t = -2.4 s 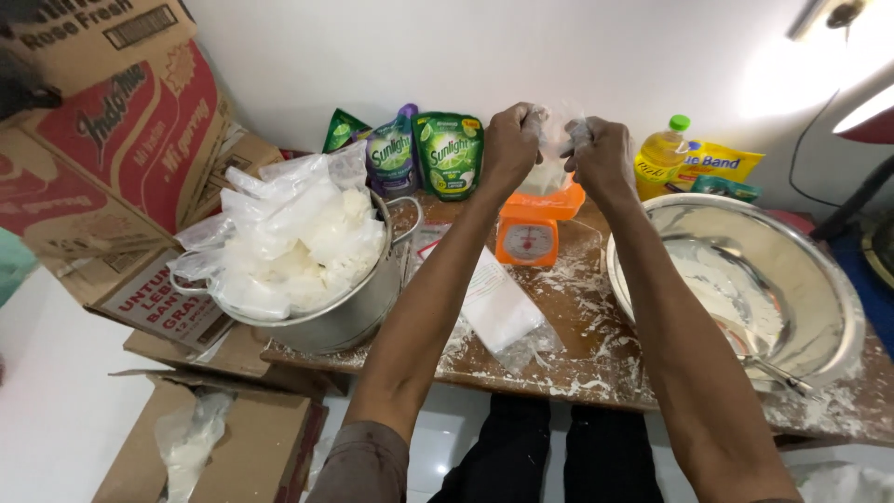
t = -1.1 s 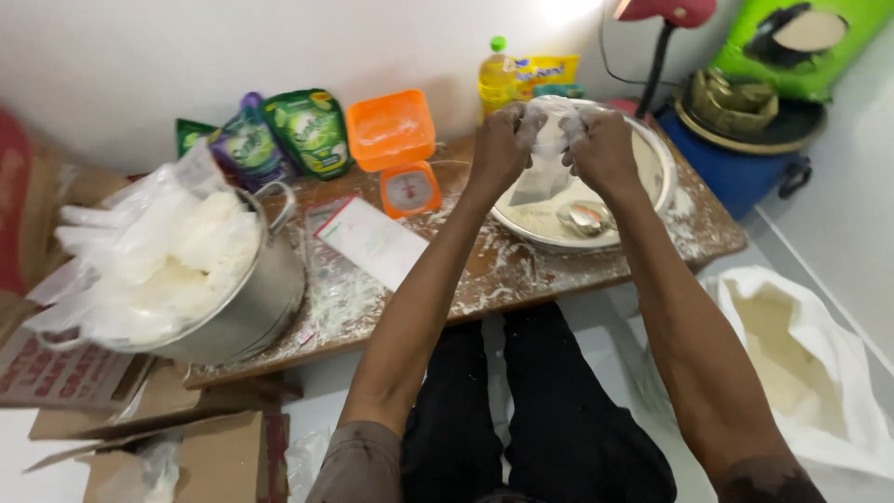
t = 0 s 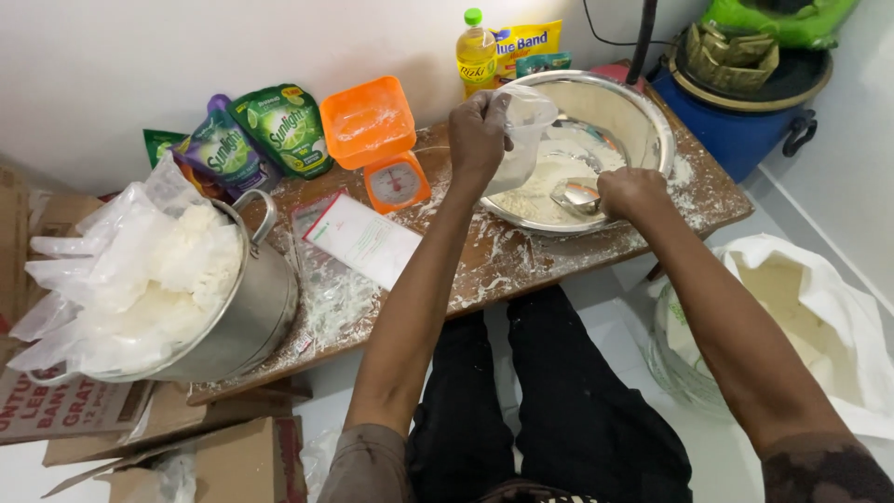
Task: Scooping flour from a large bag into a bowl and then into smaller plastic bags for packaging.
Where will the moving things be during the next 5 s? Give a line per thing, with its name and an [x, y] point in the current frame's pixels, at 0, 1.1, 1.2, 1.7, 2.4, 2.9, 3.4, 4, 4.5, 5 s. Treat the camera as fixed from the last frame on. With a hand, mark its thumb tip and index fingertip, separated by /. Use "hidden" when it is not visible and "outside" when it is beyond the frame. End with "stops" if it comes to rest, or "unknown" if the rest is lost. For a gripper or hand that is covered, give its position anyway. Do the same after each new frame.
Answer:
small clear plastic bag of flour: [520, 137] [513, 127] [511, 124] [512, 114] [567, 138] [584, 149] [581, 142] [576, 144] [571, 134] [572, 141]
metal scoop: [578, 198] [564, 189] [560, 189] [579, 177] [663, 140] [628, 141] [636, 130] [645, 115] [599, 196] [591, 196]
left hand: [504, 100]/[511, 109] [494, 88]/[502, 101] [492, 86]/[500, 100] [493, 72]/[491, 91] [551, 100]/[543, 120] [577, 122]/[572, 130] [572, 124]/[580, 139] [559, 115]/[563, 112] [554, 103]/[555, 100] [563, 105]/[565, 104]
right hand: [612, 212]/[616, 204] [600, 179]/[597, 187] [596, 181]/[593, 187] [618, 190]/[616, 189] [763, 174]/[734, 176] [705, 146]/[719, 155] [616, 104]/[610, 113] [708, 83]/[702, 106] [621, 175]/[621, 186] [616, 185]/[623, 200]

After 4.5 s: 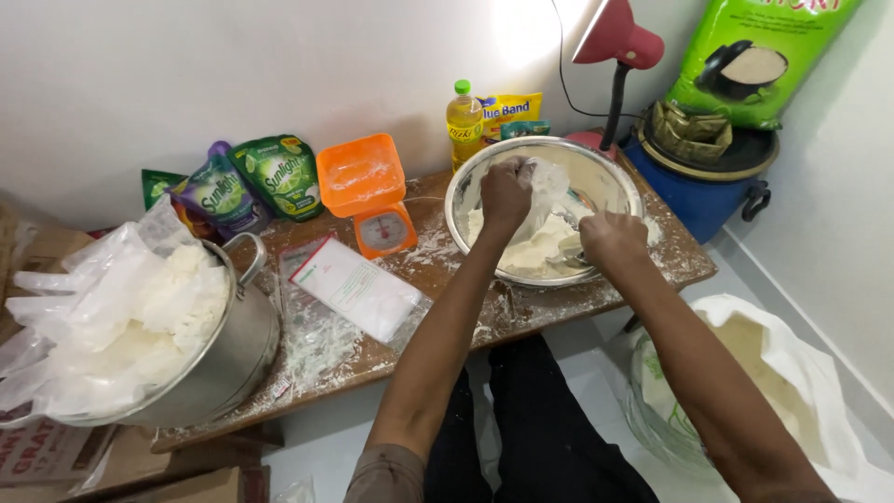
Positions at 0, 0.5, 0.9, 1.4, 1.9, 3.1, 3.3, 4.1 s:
small clear plastic bag of flour: [545, 193] [546, 200] [542, 205] [543, 194] [542, 190] [345, 141] [344, 144] [343, 151]
left hand: [529, 165]/[530, 162] [537, 168]/[539, 167] [539, 173]/[542, 171] [521, 178]/[521, 177] [523, 167]/[524, 169] [317, 122]/[326, 128] [322, 122]/[321, 128] [301, 144]/[295, 159]
right hand: [592, 231]/[592, 242] [587, 240]/[594, 255] [553, 190]/[574, 195] [570, 176]/[575, 189] [567, 169]/[571, 180] [355, 125]/[366, 133] [340, 126]/[362, 124] [386, 142]/[401, 148]

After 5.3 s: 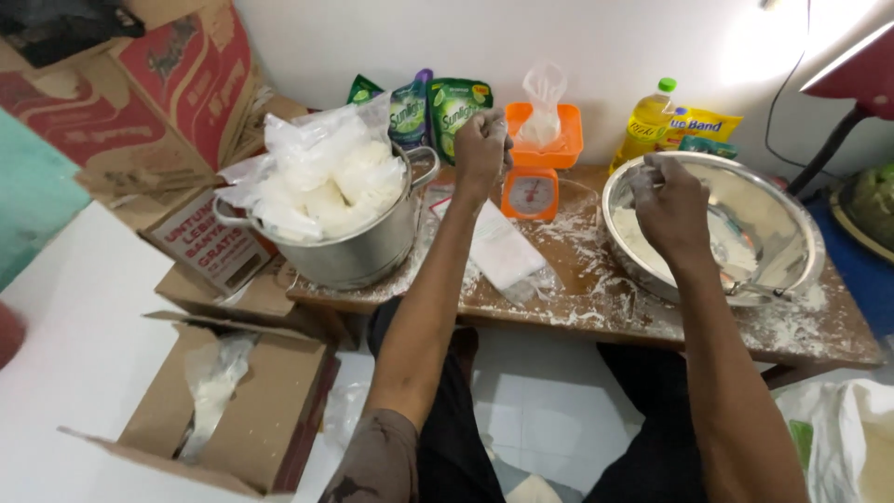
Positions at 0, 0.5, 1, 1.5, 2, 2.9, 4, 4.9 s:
small clear plastic bag of flour: [542, 109] [542, 109] [537, 113] [582, 134] [651, 191] [694, 184] [674, 190] [673, 185]
metal scoop: [735, 282] [735, 282] [735, 282] [735, 282] [735, 282] [735, 282] [716, 266] [681, 252]
left hand: [498, 125]/[501, 117] [512, 98]/[501, 99] [523, 86]/[523, 94] [571, 100]/[564, 116] [647, 162]/[648, 173] [685, 152]/[688, 165] [667, 154]/[670, 170] [668, 153]/[670, 163]
right hand: [637, 175]/[643, 161] [592, 127]/[598, 123] [548, 95]/[546, 111] [611, 123]/[611, 141] [685, 182]/[675, 200] [746, 224]/[746, 238] [755, 272]/[759, 283] [713, 265]/[710, 269]

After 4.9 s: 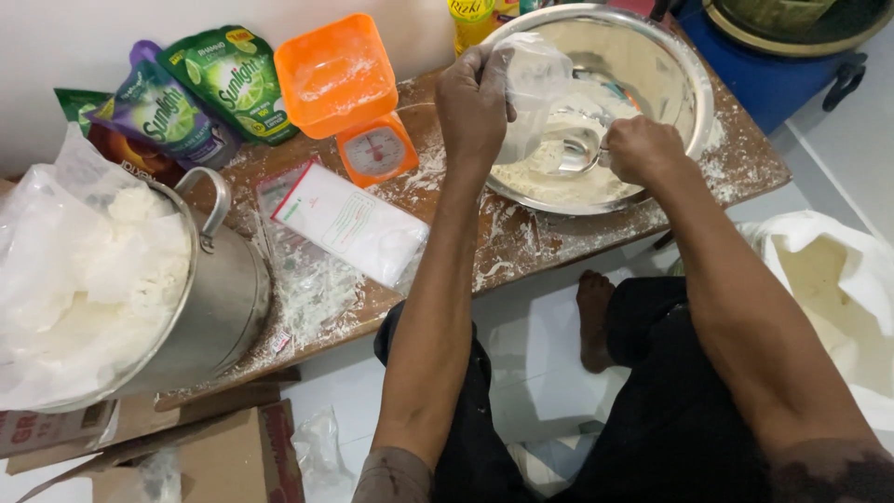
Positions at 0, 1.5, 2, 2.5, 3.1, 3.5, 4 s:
small clear plastic bag of flour: [529, 95] [569, 94] [605, 123] [600, 110] [592, 101] [589, 82] [562, 89]
metal scoop: [576, 149] [685, 102] [666, 121] [603, 102] [565, 92] [676, 37] [614, 160]
left hand: [504, 55]/[513, 66] [540, 68]/[538, 70] [599, 94]/[595, 98] [588, 90]/[590, 97] [577, 81]/[582, 92] [561, 65]/[564, 64] [535, 55]/[539, 62]
right hand: [614, 151]/[613, 154] [801, 145]/[787, 138] [786, 166]/[760, 153] [679, 46]/[709, 70] [623, 34]/[661, 55] outside/[841, 27] [678, 137]/[672, 150]

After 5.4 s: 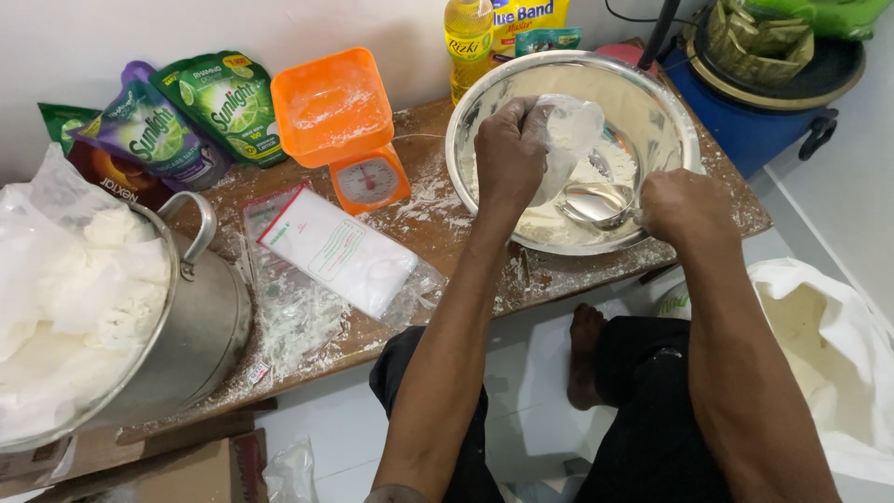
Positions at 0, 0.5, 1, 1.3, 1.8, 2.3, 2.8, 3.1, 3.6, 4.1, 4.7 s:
small clear plastic bag of flour: [566, 144] [569, 148] [565, 156] [572, 148] [580, 152] [567, 152] [466, 115] [353, 69] [304, 91] [311, 102] [306, 104]
metal scoop: [598, 205] [593, 223] stops
left hand: [540, 106]/[547, 116] [547, 119]/[548, 109] [546, 119]/[550, 111] [548, 143]/[543, 124] [563, 125]/[566, 125] [548, 116]/[550, 121] [436, 70]/[447, 76] [293, 1]/[314, 17] [247, 46]/[267, 55] [263, 64]/[266, 80] [241, 61]/[253, 81]
right hand: [656, 208]/[656, 212] [652, 163]/[663, 185] [590, 125]/[588, 152] [597, 121]/[599, 136] [612, 125]/[608, 139] [608, 128]/[600, 137] [503, 70]/[506, 90] outside [314, 33]/[323, 47] [309, 58]/[351, 87] [306, 32]/[351, 90]

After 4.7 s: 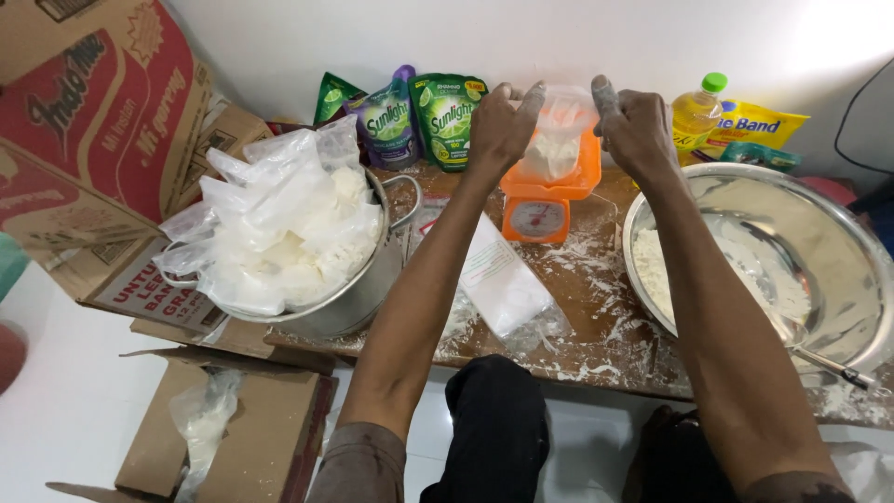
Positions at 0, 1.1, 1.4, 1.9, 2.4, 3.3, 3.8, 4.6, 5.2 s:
small clear plastic bag of flour: [559, 134] [576, 128] [652, 157] [785, 238] [789, 261] [780, 263] [772, 256] [780, 256] [780, 259]
metal scoop: [791, 344] [791, 344] [791, 344] [791, 344] [791, 344] [791, 344] [792, 334] [850, 299] [822, 306]
left hand: [540, 89]/[524, 103] [560, 85]/[567, 91] [641, 98]/[645, 120] [779, 193]/[772, 204] [780, 227]/[779, 239] [759, 233]/[762, 227] [751, 227]/[757, 222] [756, 225]/[760, 225] [759, 225]/[763, 240]
right hand: [596, 81]/[601, 135] [618, 100]/[603, 101] [712, 108]/[692, 108] [846, 213]/[833, 232] [844, 256]/[823, 272] [863, 308]/[854, 296] [827, 356]/[830, 358] [890, 311]/outside [867, 320]/[857, 329]

